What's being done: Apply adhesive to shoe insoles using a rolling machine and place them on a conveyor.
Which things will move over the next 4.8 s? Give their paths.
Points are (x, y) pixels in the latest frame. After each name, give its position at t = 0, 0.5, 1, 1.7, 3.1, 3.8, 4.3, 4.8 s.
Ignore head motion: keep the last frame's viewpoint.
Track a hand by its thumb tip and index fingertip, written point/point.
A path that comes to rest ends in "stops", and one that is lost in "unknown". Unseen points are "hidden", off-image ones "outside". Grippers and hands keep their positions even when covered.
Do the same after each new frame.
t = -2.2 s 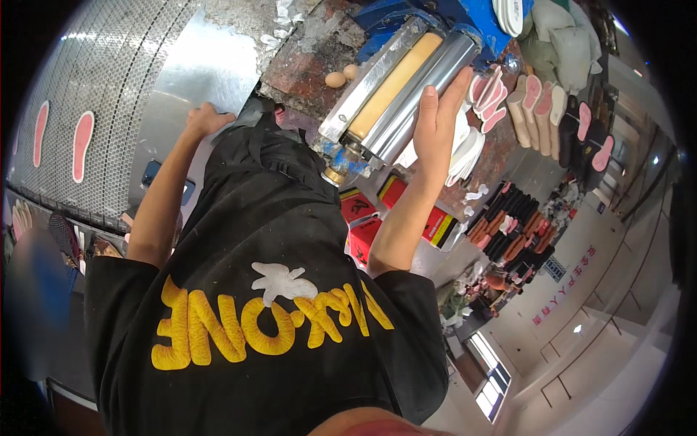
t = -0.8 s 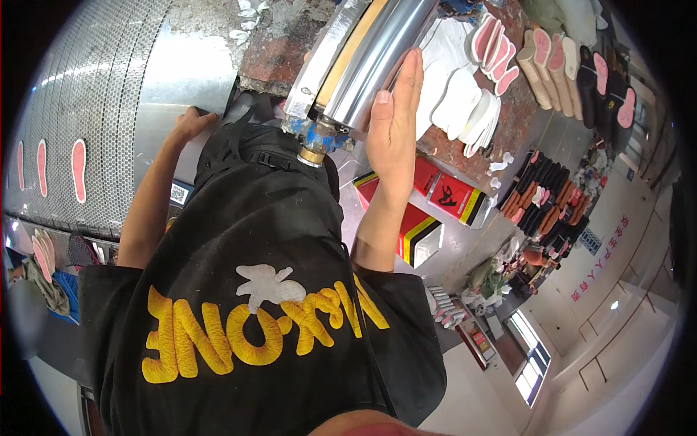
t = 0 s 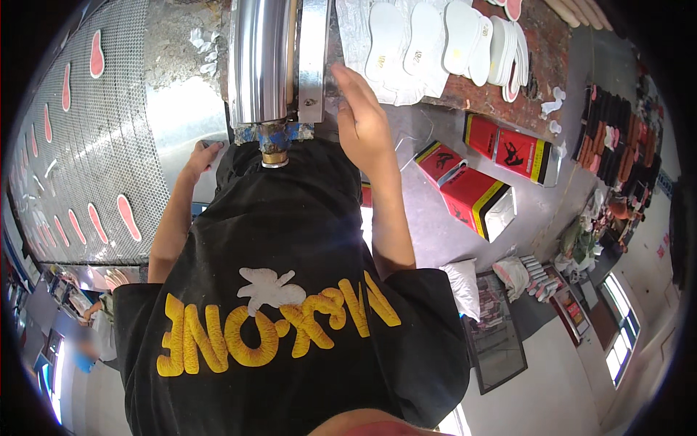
white and pink insole: (386, 41) (386, 38) (404, 39) (370, 24) (139, 112) (144, 169) (152, 212) (127, 222)
left hand: (218, 143)/(213, 151) (221, 145)/(213, 153) (219, 143)/(214, 151) (194, 59)/(200, 34) (175, 116)/(174, 85) (153, 159)/(155, 144) (164, 220)/(167, 213) (202, 155)/(198, 155)
right hand: (350, 103)/(340, 70) (368, 67)/(393, 64) (397, 72)/(405, 64) (410, 51)/(421, 32) (389, 116)/(388, 104) (381, 106)/(383, 105) outside unknown

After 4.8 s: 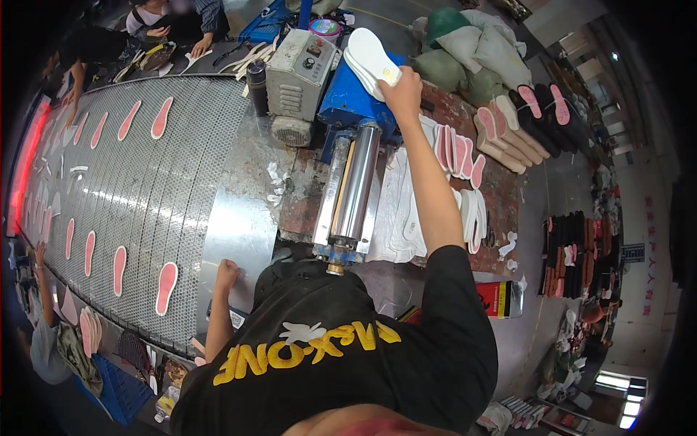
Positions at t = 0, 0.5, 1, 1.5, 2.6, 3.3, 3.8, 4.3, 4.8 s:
white and pink insole: (374, 60) (411, 193) (320, 176) (249, 169) (184, 129) stops
white and pink insole: (418, 213) (418, 213) (418, 213) (418, 213) (418, 213) (421, 210) (435, 210) (394, 197) (314, 181)
left hand: (237, 266)/(233, 265) (266, 226)/(264, 215) (301, 191)/(318, 152) (218, 178)/(246, 176) (167, 183)/(187, 182) (247, 245)/(252, 250) (251, 227)/(251, 221) (322, 210)/(340, 169) (282, 195)/(294, 160)
right hand: (384, 77)/(399, 71) (443, 196)/(446, 189) (402, 200)/(396, 196) (408, 228)/(405, 228) (407, 248)/(403, 248) (410, 227)/(422, 229) (455, 225)/(454, 221) (422, 198)/(412, 196) (406, 218)/(397, 220)

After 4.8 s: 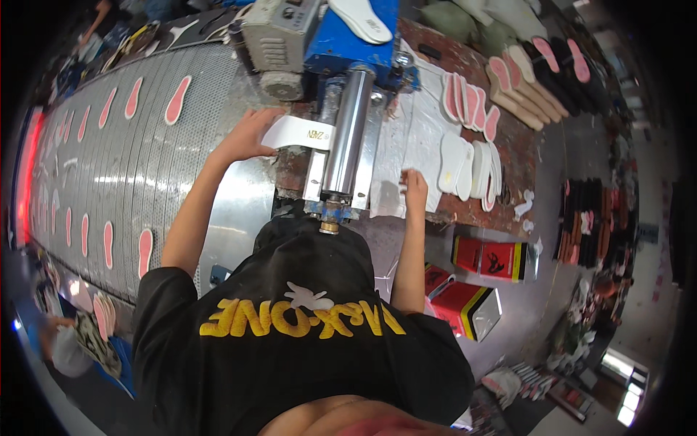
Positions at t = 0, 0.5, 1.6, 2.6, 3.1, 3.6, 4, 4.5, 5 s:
white and pink insole: (300, 133) (206, 153) (183, 262) (181, 253) (162, 253) stops
white and pink insole: (360, 16) (360, 16) (360, 16) (394, 6) (438, 138) (342, 128) (290, 126) (229, 192) (212, 176)
left hand: (272, 151)/(281, 114) (223, 173)/(216, 141) (192, 266)/(198, 259) (177, 256)/(165, 252) (266, 156)/(262, 135) (303, 144)/(313, 99) (268, 149)/(274, 115) (224, 208)/(244, 200) (198, 201)/(212, 190)
right hand: (412, 170)/(403, 172) (383, 206)/(379, 209) (437, 187)/(439, 178) (424, 31)/(425, 21) (479, 150)/(472, 142) (413, 146)/(407, 141) (407, 219)/(404, 222) (401, 233)/(398, 235) (405, 226)/(400, 228)

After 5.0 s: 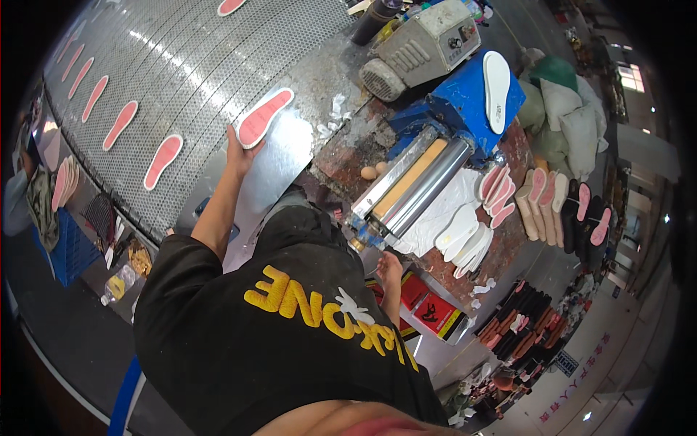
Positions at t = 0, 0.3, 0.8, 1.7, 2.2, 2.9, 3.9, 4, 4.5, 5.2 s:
white and pink insole: (265, 117) (299, 29) stops
stack of white insoles: (457, 231) (457, 231) (457, 231) (455, 223) (467, 225) (458, 276) (426, 218) (427, 218) (429, 222) (433, 229)
left hand: (228, 126)/(247, 122) (244, 54)/(268, 61) (278, 113)/(278, 122) (257, 209)/(260, 206) (366, 184)/(370, 173) (479, 286)/(501, 245) (336, 154)/(337, 141) (339, 154)/(340, 141) (381, 187)/(415, 160) (317, 156)/(324, 118)
right hand: (390, 254)/(385, 252) (387, 266)/(383, 264) (403, 268)/(403, 267) (434, 229)/(446, 234) (456, 244)/(462, 235) (441, 308)/(440, 265) (425, 227)/(439, 236) (427, 226)/(441, 236) (423, 229)/(446, 213) (379, 248)/(378, 247)

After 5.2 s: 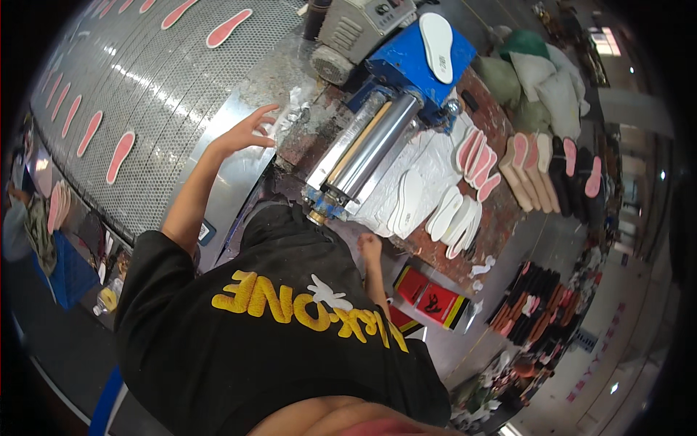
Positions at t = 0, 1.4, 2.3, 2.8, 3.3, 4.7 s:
white and pink insole: (437, 47) (437, 47) (467, 51) (413, 170) (340, 113) (238, 36)
left hand: (272, 140)/(276, 106) (150, 191)/(152, 191) (162, 174)/(156, 171) (302, 133)/(326, 100) (307, 113)/(345, 85) (199, 81)/(212, 87)
right hand: (361, 236)/(360, 236) (420, 223)/(419, 227) (481, 74)/(496, 73) (440, 196)/(448, 183) (379, 223)/(374, 217) (331, 261)/(329, 257)

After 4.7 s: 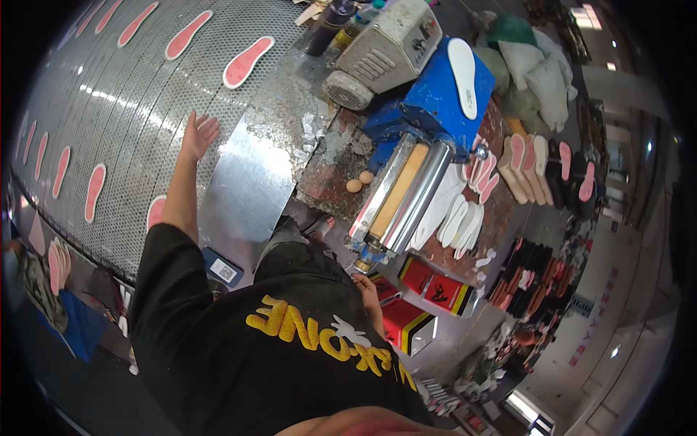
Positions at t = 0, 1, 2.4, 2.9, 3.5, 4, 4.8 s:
white and pink insole: hidden (434, 216) (272, 184) (292, 215) (285, 221) (282, 220) (290, 223)
left hand: (193, 112)/(208, 115) (272, 210)/(265, 214) (312, 209)/(309, 183) (295, 210)/(294, 198) (290, 212)/(287, 203) (285, 213)/(282, 204) (292, 215)/(291, 205)
right hand: (356, 280)/(353, 275) (418, 227)/(432, 225) outside/(513, 425) (427, 262)/(425, 265) (369, 254)/(368, 258) (366, 244)/(363, 247) (375, 246)/(372, 248)

